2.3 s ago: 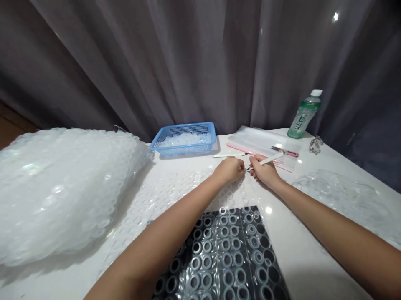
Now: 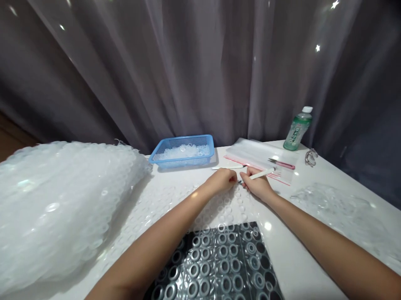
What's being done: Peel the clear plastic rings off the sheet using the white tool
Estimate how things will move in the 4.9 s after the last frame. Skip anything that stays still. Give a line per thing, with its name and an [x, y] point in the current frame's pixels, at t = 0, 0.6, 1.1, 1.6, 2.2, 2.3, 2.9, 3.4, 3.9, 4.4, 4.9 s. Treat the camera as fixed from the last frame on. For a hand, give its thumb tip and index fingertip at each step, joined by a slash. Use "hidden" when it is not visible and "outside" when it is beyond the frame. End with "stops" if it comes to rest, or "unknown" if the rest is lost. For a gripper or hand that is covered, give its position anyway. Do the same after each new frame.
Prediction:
white craft knife: [258, 175] [253, 172] [261, 178] [259, 178] [261, 180] [261, 180] [268, 174] [268, 193] [268, 194] [277, 197] [299, 183]
left hand: [234, 181]/[237, 184] [239, 185]/[236, 189] [238, 179]/[234, 181] [239, 188]/[238, 191] [240, 189]/[238, 189] [241, 195]/[240, 196] [242, 188]/[238, 192] [241, 204]/[241, 206] [240, 186]/[236, 193] [238, 171]/[237, 184] [237, 162]/[229, 183]
right hand: [241, 173]/[248, 180] [241, 178]/[246, 180] [247, 180]/[253, 183] [245, 182]/[250, 186] [247, 185]/[253, 189] [247, 186]/[253, 189] [250, 182]/[257, 185] [249, 192]/[257, 199] [249, 195]/[257, 201] [252, 195]/[264, 202] [266, 180]/[280, 187]

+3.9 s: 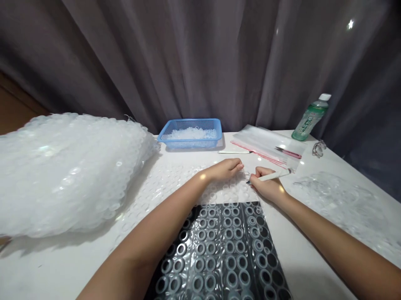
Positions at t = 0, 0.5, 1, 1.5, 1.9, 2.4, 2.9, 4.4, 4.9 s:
white craft knife: [270, 177] [279, 180] [304, 166] [282, 181] [274, 181] [273, 186] [277, 186] [285, 197] [283, 199]
left hand: [244, 168]/[239, 174] [243, 153]/[241, 165] [244, 144]/[234, 163] [243, 188]/[243, 190] [243, 187]/[244, 190] [241, 177]/[239, 182] [248, 197]/[246, 196] [255, 204]/[247, 206] [255, 209]/[251, 208]
right hand: [251, 176]/[258, 182] [255, 176]/[266, 184] [271, 162]/[284, 169] [258, 174]/[267, 182] [254, 180]/[263, 187] [254, 182]/[262, 189] [258, 188]/[267, 193] [262, 198]/[274, 205] [261, 201]/[272, 207]

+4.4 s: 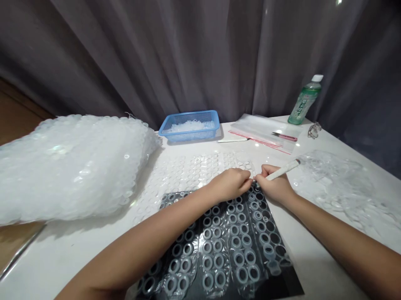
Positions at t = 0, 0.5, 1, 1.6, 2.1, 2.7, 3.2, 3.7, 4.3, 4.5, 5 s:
white craft knife: [278, 173] [276, 175] [276, 172] [287, 182] [287, 186] [295, 193] [293, 199] [298, 198] [296, 204] [297, 201] [303, 194]
bunch of clear plastic rings: hidden hidden hidden hidden hidden hidden hidden hidden hidden [236, 193] [244, 190]
left hand: [251, 182]/[245, 185] [252, 187]/[249, 187] [242, 170]/[242, 177] [254, 199]/[254, 197] [255, 200]/[254, 198] [259, 204]/[252, 202] [257, 207]/[258, 208] [254, 217]/[258, 214] [257, 217]/[257, 219] [252, 199]/[251, 198] [256, 194]/[259, 181]
right hand: [258, 176]/[268, 181] [257, 179]/[267, 183] [258, 178]/[267, 181] [264, 186]/[273, 190] [263, 187]/[274, 193] [267, 194]/[280, 200] [266, 196]/[278, 202] [268, 201]/[283, 207] [266, 203]/[280, 210] [264, 200]/[281, 207] [265, 188]/[273, 188]

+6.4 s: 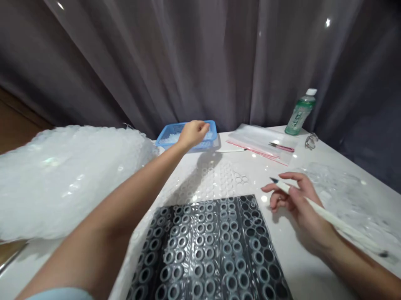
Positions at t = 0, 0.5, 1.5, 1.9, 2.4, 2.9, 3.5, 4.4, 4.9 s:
white craft knife: [323, 213] [307, 235] [319, 252] [315, 256] [345, 278] [332, 278] [338, 284] outside outside
left hand: [210, 125]/[208, 134] [266, 251]/[266, 243] [256, 239]/[263, 243] [269, 262]/[262, 256] [265, 259]/[259, 263] [278, 285]/[263, 271] [274, 294]/[270, 297] [255, 253]/[230, 252] outside
right hand: [293, 187]/[284, 182] [270, 228]/[279, 247] [275, 238]/[292, 261] [270, 242]/[290, 261] [283, 259]/[301, 282] [277, 262]/[301, 283] [284, 279]/[310, 299] [282, 298]/outside outside

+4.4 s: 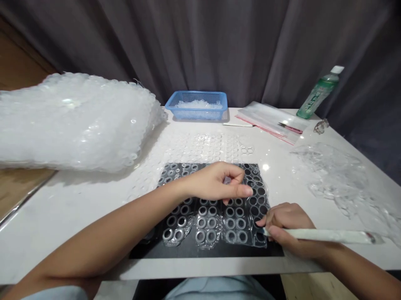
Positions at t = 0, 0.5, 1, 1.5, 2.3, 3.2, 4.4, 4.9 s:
white craft knife: [320, 236] [301, 237] [301, 229] [301, 234] [293, 220] [288, 213] [279, 197] [275, 186]
left hand: [252, 190]/[230, 190] [246, 245]/[243, 238] [241, 213]/[240, 220] [244, 234]/[241, 226] [243, 223]/[241, 213] [243, 212]/[240, 204] [236, 192]/[234, 193] [240, 181]/[237, 180]
right hand: [267, 225]/[278, 240] [256, 234]/[274, 247] [256, 225]/[276, 237] [253, 222]/[272, 236] [251, 208]/[261, 225] [250, 201]/[256, 215] [247, 190]/[256, 202] [246, 179]/[254, 190]

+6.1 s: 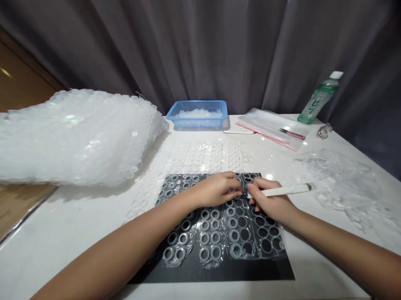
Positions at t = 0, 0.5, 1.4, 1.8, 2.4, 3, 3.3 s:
white craft knife: [279, 191] [279, 194] [276, 181] [269, 178] [273, 198] [270, 193] [275, 175]
bunch of clear plastic rings: hidden hidden hidden [229, 160] [223, 161] [220, 159] hidden
left hand: [241, 194]/[241, 196] [240, 195]/[241, 196] [234, 137]/[224, 150] [246, 165]/[239, 169] [226, 150]/[227, 147] [234, 154]/[234, 163] [240, 189]/[242, 187]
right hand: [248, 187]/[257, 198] [246, 187]/[255, 199] [244, 175]/[254, 189] [244, 174]/[248, 187] [239, 176]/[236, 178] [241, 172]/[246, 177] [245, 172]/[256, 183]

